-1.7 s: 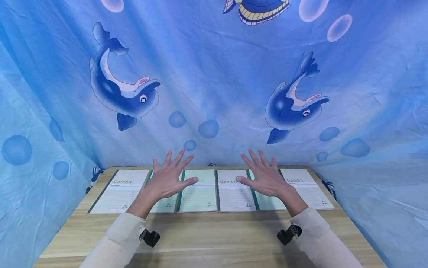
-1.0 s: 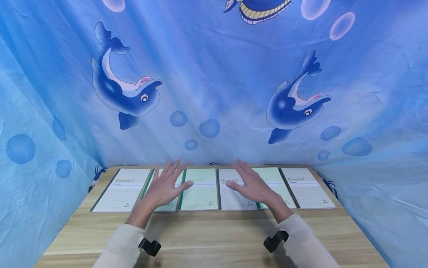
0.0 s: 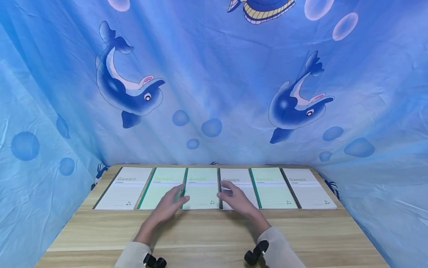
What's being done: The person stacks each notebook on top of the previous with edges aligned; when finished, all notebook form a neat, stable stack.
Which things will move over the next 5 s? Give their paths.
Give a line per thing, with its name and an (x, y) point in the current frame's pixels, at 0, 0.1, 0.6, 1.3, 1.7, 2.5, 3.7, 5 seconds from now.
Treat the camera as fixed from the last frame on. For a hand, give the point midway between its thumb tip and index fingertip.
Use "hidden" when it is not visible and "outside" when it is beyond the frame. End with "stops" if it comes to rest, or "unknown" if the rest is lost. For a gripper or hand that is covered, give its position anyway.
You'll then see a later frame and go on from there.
light green notebook with green spine: (201, 188) (201, 188) (201, 188) (202, 188) (201, 189) (201, 193) (201, 199) (200, 200)
left hand: (181, 191) (181, 193) (182, 195) (182, 205) (182, 208) (183, 213) (179, 219) (175, 210)
right hand: (215, 189) (215, 190) (214, 194) (212, 199) (208, 210) (208, 216) (214, 216) (215, 216)

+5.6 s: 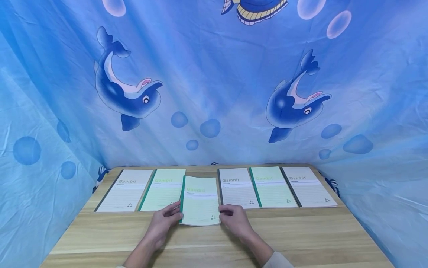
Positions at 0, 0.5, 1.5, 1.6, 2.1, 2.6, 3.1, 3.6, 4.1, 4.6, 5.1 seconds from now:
light green notebook with green spine: (200, 200) (200, 196) (203, 190) (204, 188) (215, 183) (230, 182) (236, 184) (237, 186) stops
left hand: (176, 210) (176, 207) (178, 204) (180, 202) (193, 196) (210, 194) (218, 196) (219, 199) stops
right hand: (215, 216) (214, 215) (218, 204) (220, 202) (231, 194) (247, 193) (253, 194) (254, 197) (253, 198) (256, 197) (256, 197)

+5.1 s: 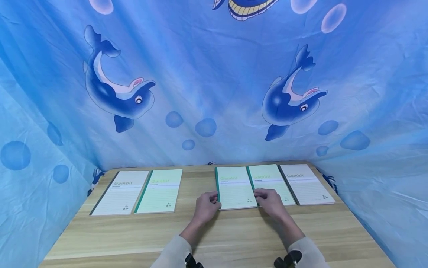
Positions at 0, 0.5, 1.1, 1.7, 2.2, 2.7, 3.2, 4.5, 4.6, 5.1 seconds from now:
left hand: (215, 200) (215, 200) (215, 200) (215, 200) (215, 200) (215, 201) (202, 194) (139, 190) (138, 193) (136, 196)
right hand: (254, 196) (252, 201) (251, 201) (253, 199) (253, 198) (253, 198) (254, 193) (199, 190) (194, 192) (179, 196)

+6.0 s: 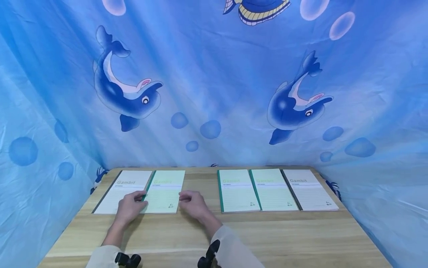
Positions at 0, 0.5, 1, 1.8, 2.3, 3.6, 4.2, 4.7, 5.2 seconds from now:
light green notebook with green spine: (163, 191) (163, 191) (164, 192) (164, 192) (164, 193) (166, 184) (171, 184) (188, 182) (212, 184)
left hand: (140, 199) (140, 202) (141, 202) (138, 199) (138, 200) (140, 193) (145, 194) (164, 192) (188, 194)
right hand: (174, 202) (175, 203) (177, 204) (177, 203) (177, 203) (177, 198) (184, 193) (203, 191) (227, 191)

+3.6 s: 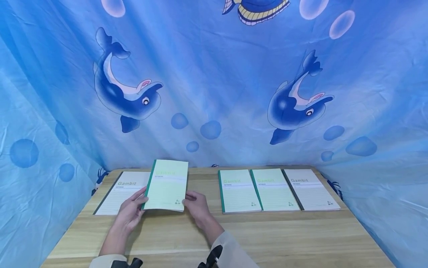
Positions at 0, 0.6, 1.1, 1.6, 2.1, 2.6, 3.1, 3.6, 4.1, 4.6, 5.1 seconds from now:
light green notebook with green spine: (167, 185) (172, 185) (189, 183) (213, 185) (235, 188) (239, 189) stops
left hand: (140, 194) (146, 194) (165, 192) (189, 195) (214, 197) (218, 199) stops
right hand: (178, 199) (185, 193) (204, 191) (228, 191) (251, 194) (256, 196) stops

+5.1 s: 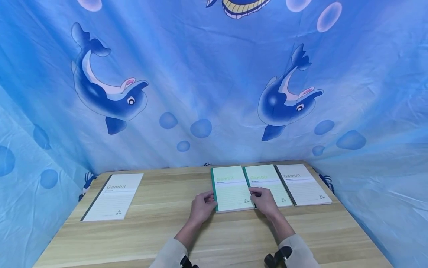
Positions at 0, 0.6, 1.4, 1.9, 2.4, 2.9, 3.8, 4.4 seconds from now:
light green notebook with green spine: (267, 185) (267, 185) (267, 185) (266, 186) (268, 187) (269, 191) (270, 193) (272, 195)
left hand: (211, 199) (210, 199) (253, 205) (272, 218) (271, 219) (268, 222) (264, 220) (260, 216)
right hand: (248, 195) (250, 193) (282, 193) (279, 203) (280, 210) (286, 208) (293, 208) (295, 210)

